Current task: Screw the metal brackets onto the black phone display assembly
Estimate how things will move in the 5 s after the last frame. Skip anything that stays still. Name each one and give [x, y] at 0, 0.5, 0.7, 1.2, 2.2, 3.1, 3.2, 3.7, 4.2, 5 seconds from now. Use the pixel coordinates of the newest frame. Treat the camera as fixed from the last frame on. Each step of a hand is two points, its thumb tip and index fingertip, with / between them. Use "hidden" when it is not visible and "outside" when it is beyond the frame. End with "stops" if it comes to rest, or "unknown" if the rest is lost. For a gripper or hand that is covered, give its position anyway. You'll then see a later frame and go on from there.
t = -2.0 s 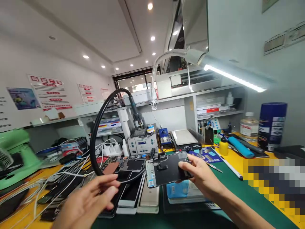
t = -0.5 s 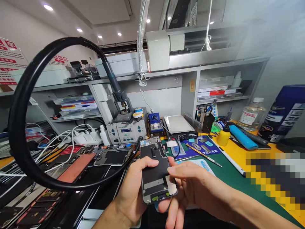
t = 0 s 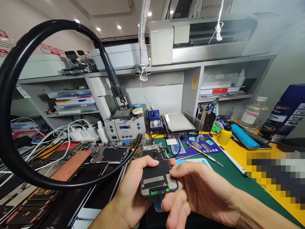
black phone display assembly: [157, 169] [158, 169] [158, 169] [158, 169] [161, 164] [161, 161] [162, 161] [161, 160] [155, 154] [136, 145]
left hand: [158, 161]/[167, 160] [159, 163]/[163, 166] [160, 164]/[162, 167] [160, 164]/[159, 168] [155, 168]/[149, 187] [155, 168]/[149, 189] [155, 170]/[148, 190] [156, 170]/[150, 189] [160, 159]/[165, 173] [145, 150]/[142, 156]
right hand: [175, 171]/[166, 211] [173, 177]/[165, 199] [173, 178]/[165, 197] [173, 177]/[169, 196] [176, 172]/[177, 183] [174, 170]/[176, 186] [174, 170]/[176, 188] [173, 171]/[175, 193] [170, 163]/[171, 187] [193, 182]/[196, 179]

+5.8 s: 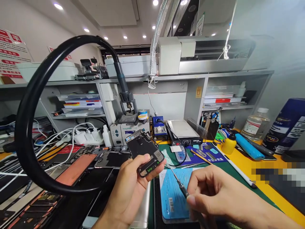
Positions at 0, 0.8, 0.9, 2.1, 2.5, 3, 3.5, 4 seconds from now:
black phone display assembly: [144, 152] [148, 154] [148, 154] [135, 146] [133, 146] [134, 146] stops
silver precision screwdriver: [187, 194] [185, 205] [185, 205] [182, 182] [185, 183] [186, 184] [184, 182] [183, 181]
right hand: [186, 206]/[195, 209] [179, 205]/[188, 210] [179, 206]/[188, 212] [174, 174]/[183, 187] [173, 170]/[182, 187] [174, 169]/[182, 189] [173, 174]/[183, 184] [172, 172]/[181, 185]

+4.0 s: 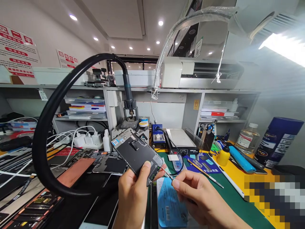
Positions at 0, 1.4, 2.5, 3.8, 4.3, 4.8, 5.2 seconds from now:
black phone display assembly: [137, 155] [143, 157] [153, 165] stops
silver precision screwdriver: [180, 188] [198, 195] [192, 190] [195, 193] stops
left hand: [153, 160]/[156, 162] [157, 163]/[157, 166] [160, 168]/[160, 172] [160, 169]/[164, 172] stops
right hand: [171, 178]/[179, 192] [196, 194]/[197, 198] [185, 187]/[198, 203] [190, 192]/[200, 204] stops

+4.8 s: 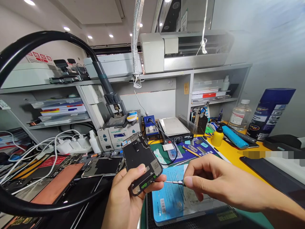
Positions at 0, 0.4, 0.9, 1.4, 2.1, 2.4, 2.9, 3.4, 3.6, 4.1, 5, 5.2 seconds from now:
black phone display assembly: [141, 162] [141, 161] [141, 161] [140, 161] [141, 162] [140, 162] [142, 163] [141, 162] [140, 162] [137, 158] [133, 158] [128, 157]
silver precision screwdriver: [188, 183] [187, 183] [187, 182] [187, 183] [187, 183] [186, 184] [186, 185] [187, 185] [186, 185] [173, 192] [170, 191] [170, 190]
left hand: [149, 165]/[149, 167] [149, 167]/[149, 168] [148, 166]/[150, 169] [148, 166]/[149, 168] [149, 166]/[150, 169] [148, 166]/[148, 170] [150, 167]/[150, 171] [150, 167]/[151, 170] [147, 166]/[150, 169] [147, 159]/[148, 164] stops
right hand: [180, 184]/[193, 195] [181, 184]/[194, 196] [180, 184]/[192, 195] [180, 183]/[192, 195] [180, 185]/[194, 196] [180, 187]/[194, 197] [181, 188]/[194, 197] [182, 188]/[193, 196] [182, 187]/[194, 197] [168, 186]/[173, 201] [163, 188]/[169, 204] [163, 188]/[167, 200]

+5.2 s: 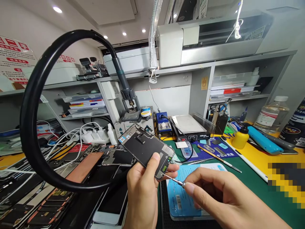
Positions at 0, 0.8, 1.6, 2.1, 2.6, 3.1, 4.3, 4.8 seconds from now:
black phone display assembly: [146, 149] [139, 147] [137, 146] [138, 146] [138, 145] [200, 197] [175, 168] [140, 152]
silver precision screwdriver: [189, 187] [184, 187] [185, 188] [186, 190] [198, 178] [225, 156] [208, 177] [210, 165]
left hand: [162, 153]/[163, 161] [160, 150]/[163, 156] [158, 151]/[162, 154] [157, 151]/[163, 155] [158, 154]/[160, 159] unknown
right hand: [182, 184]/[185, 196] [174, 179]/[184, 193] [173, 183]/[182, 195] [174, 180]/[185, 200] [184, 177]/[199, 185] [211, 165]/[227, 170] [192, 172]/[207, 178] [199, 158]/[198, 171]

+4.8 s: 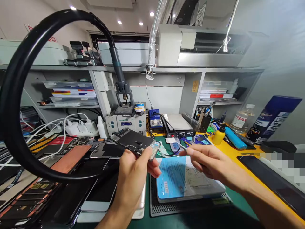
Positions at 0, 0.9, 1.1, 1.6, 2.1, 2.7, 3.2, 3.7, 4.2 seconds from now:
black phone display assembly: [135, 143] [145, 146] stops
silver precision screwdriver: [194, 155] [195, 173] [195, 173] [190, 171] stops
right hand: [186, 149]/[184, 160] [192, 177]/[187, 176] [192, 176]/[187, 176] [186, 171]/[183, 172] [186, 171]/[182, 170] stops

